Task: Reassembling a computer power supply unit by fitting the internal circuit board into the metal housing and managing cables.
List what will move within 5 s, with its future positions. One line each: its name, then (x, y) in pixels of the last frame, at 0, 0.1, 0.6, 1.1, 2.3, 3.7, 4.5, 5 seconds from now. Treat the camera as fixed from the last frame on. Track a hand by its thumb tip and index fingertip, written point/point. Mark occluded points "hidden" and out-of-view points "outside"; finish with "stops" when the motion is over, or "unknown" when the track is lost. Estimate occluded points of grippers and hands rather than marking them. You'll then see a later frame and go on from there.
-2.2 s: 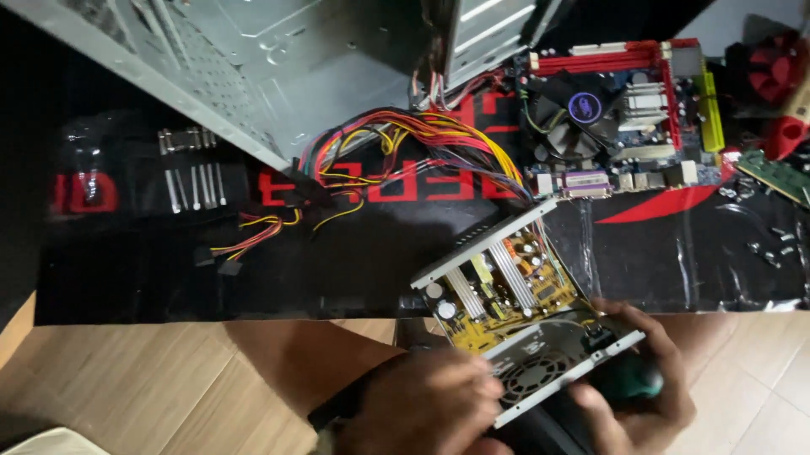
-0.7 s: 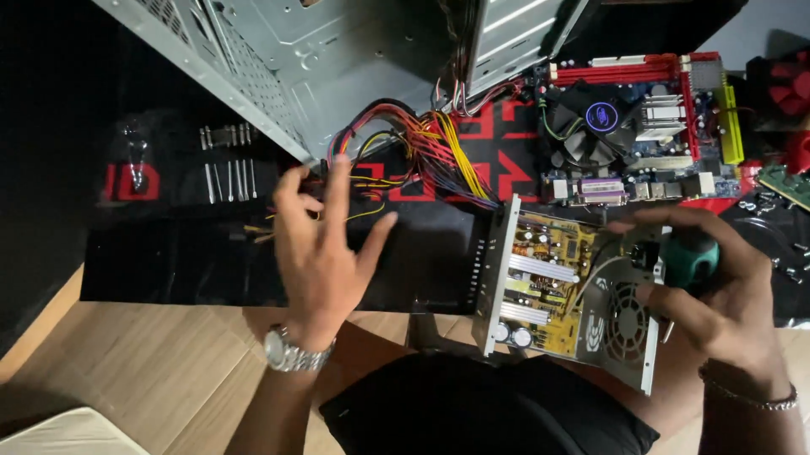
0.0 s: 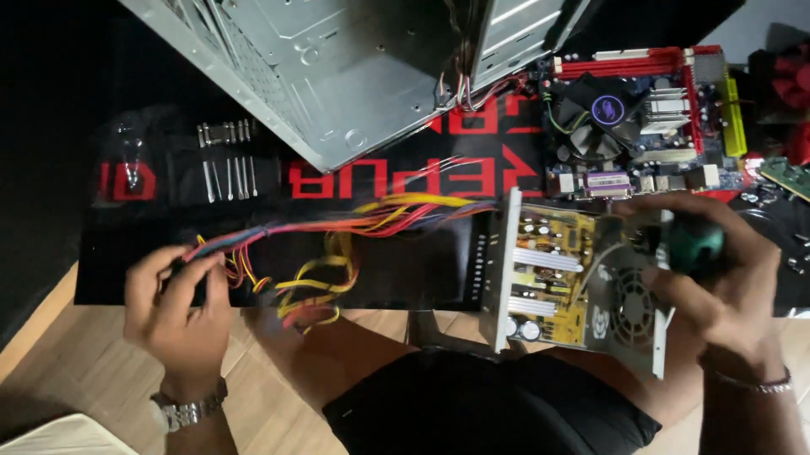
open power supply unit: (576, 281) (562, 278) (544, 279) (526, 282) (432, 234) (462, 243) (385, 239) (361, 236)
green-handled screwdriver: (695, 245) (671, 241) (663, 269) (651, 336) (513, 376) (585, 371) outside outside
multicolored power supply cable bundle: (323, 240) (319, 227) (330, 265) stops
left hand: (214, 263)/(213, 256) (214, 247)/(209, 233) (558, 388)/(568, 370) (525, 354)/(538, 337) (477, 294)/(458, 278) (487, 291)/(460, 266) (439, 297)/(439, 284) (395, 312)/(418, 310)
right hand: (653, 291)/(646, 202) (640, 274)/(632, 192) (596, 268)/(639, 207) (601, 342)/(623, 271) (500, 385)/(498, 302) (564, 366)/(552, 333) outside outside

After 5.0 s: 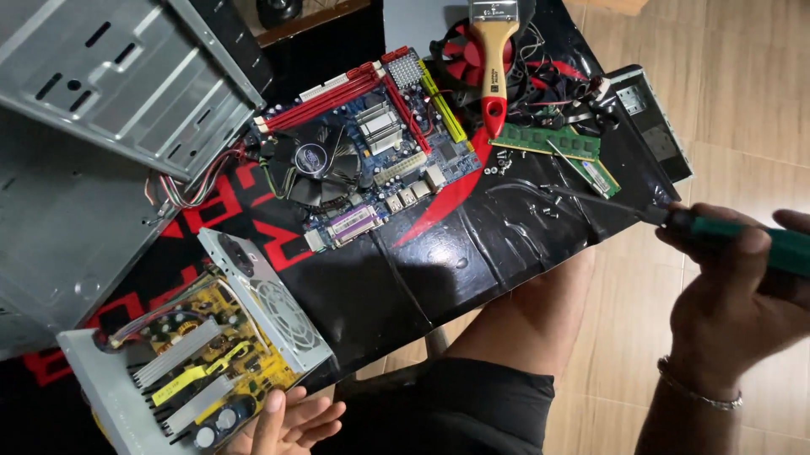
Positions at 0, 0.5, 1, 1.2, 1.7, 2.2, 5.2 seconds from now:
green-handled screwdriver: (702, 229) (660, 201) (650, 199) (656, 199) (678, 212) (701, 228) hidden
left hand: (273, 407)/(298, 391) (300, 413)/(315, 408) (328, 439)/(336, 418) (343, 416)/(347, 415) (367, 417)/(367, 412) (376, 411)/(376, 403) (284, 416)/(286, 407)
right hand: (758, 233)/(788, 217) (683, 194)/(733, 182) (671, 190)/(730, 179) (680, 192)/(734, 180) (703, 199)/(768, 179) (760, 211)/(726, 214) unknown

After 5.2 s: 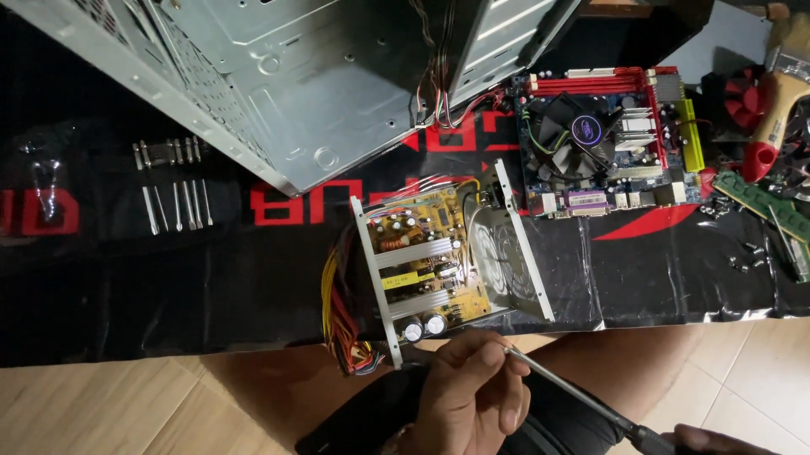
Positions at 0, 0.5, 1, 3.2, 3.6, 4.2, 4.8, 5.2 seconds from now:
green-handled screwdriver: hidden hidden (650, 424) hidden (627, 425) (618, 433) (605, 410) (614, 413)
small screw: (509, 350) (511, 354) (506, 356) hidden hidden (489, 340) (493, 331) (493, 327)
left hand: (491, 351)/(502, 344) (495, 354)/(504, 345) (498, 361)/(509, 350) (450, 205)/(446, 264) (448, 269)/(432, 282) (404, 285)/(400, 285) (394, 301)/(398, 291) (434, 285)/(416, 287)

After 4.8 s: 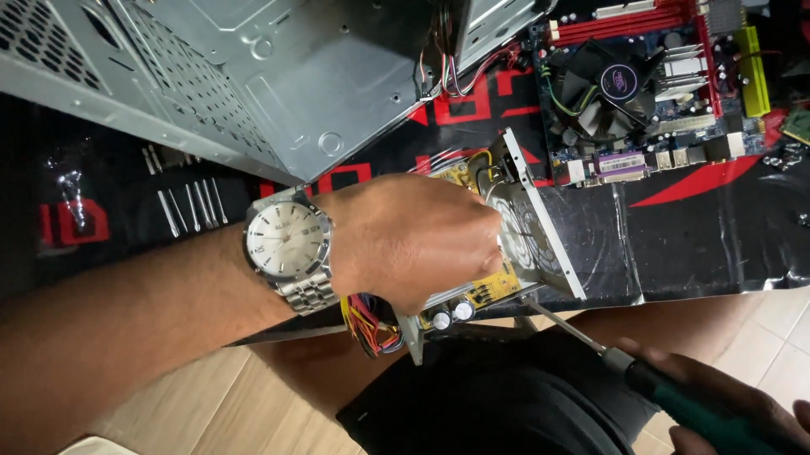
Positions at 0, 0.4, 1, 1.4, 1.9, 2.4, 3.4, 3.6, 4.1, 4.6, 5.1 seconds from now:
open power supply unit: (478, 243) (480, 242) (474, 244) (467, 241) (457, 237) (463, 237) (476, 242) (486, 246) (481, 262) (471, 254) (485, 255)
green-handled screwdriver: (652, 383) (663, 386) (666, 377) (680, 385) (680, 392) (681, 390) (641, 378) (651, 367) (684, 376) (705, 380) (765, 360)
left hand: (412, 281)/(416, 270) (455, 261)/(435, 265) (476, 267)/(446, 271) (406, 414)/(494, 290) (421, 353)/(489, 289) (424, 341)/(477, 299) (426, 328)/(437, 326) (429, 356)/(454, 324) (463, 231)/(444, 238) (469, 229)/(419, 211) (463, 281)/(425, 225)
right hand: (670, 427)/(641, 368) (741, 384)/(651, 347) (789, 347)/(645, 339) (734, 422)/(681, 360) (730, 435)/(679, 364) (714, 408)/(678, 359) outside/(636, 317) (680, 452)/(699, 349) (775, 362)/(740, 373) (761, 370)/(734, 384) outside/(800, 341)

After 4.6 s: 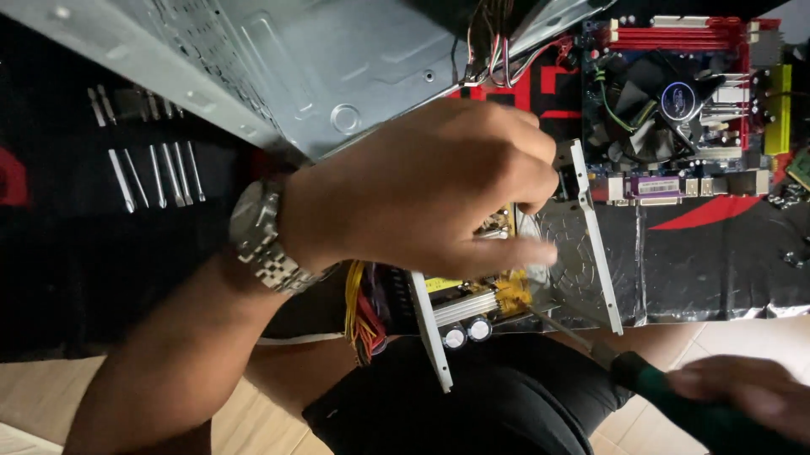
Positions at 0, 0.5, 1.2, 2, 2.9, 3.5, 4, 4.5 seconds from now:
green-handled screwdriver: (648, 380) (700, 367) (690, 389) (687, 369) (688, 370) hidden hidden (686, 364)
left hand: (546, 251)/(483, 219) (515, 302)/(480, 233) (516, 302)/(475, 238) (511, 303)/(482, 244) (511, 297)/(487, 234) (523, 308)/(496, 235) (509, 299)/(475, 240) (508, 297)/(483, 239)
right hand: (699, 377)/(669, 385) (744, 445)/(730, 353) (805, 412)/(787, 317) (719, 440)/(745, 313) (767, 401)/(739, 372) unknown

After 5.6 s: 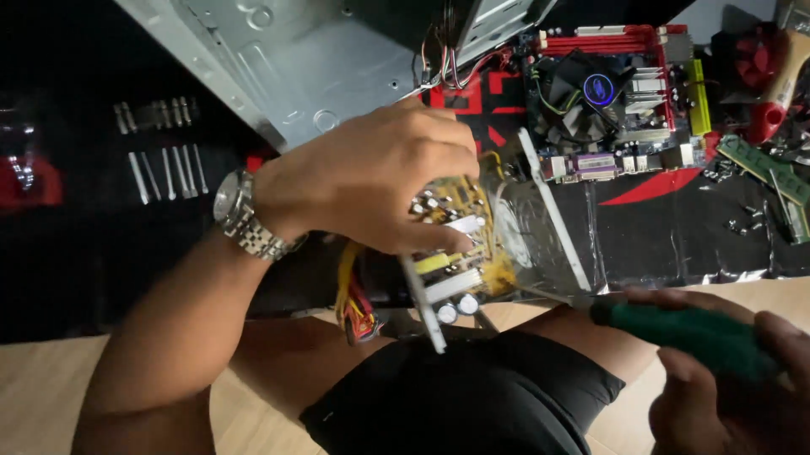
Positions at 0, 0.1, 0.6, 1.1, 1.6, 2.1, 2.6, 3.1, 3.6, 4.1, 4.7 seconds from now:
open power supply unit: (485, 240) (493, 248) (492, 250) (457, 279) (293, 370) (504, 391) (463, 284) (462, 275) (468, 242) (487, 262) (506, 270)
green-handled screwdriver: (652, 322) (660, 320) (723, 322) (594, 342) (643, 354) (549, 327) (606, 339) (581, 330) (659, 332) (655, 337) (648, 320)
left hand: (471, 249)/(469, 187) (486, 262)/(485, 181) (466, 358)/(409, 317) (376, 322)/(362, 289) (180, 300)/(179, 270) (566, 207)/(558, 199) (495, 188)/(505, 186) (487, 173)/(496, 173) (468, 142)/(476, 136) (454, 171)/(458, 164) (479, 188)/(497, 145)
right hand: (674, 350)/(744, 311) (668, 341)/(777, 316) (675, 313)/(719, 309) (551, 349)/(571, 296) (593, 360)/(624, 307) (518, 393)/(514, 294) (560, 345)/(580, 288) (539, 334)/(556, 283) (635, 345)/(642, 287) (652, 350)/(642, 293) (642, 329)/(633, 280)

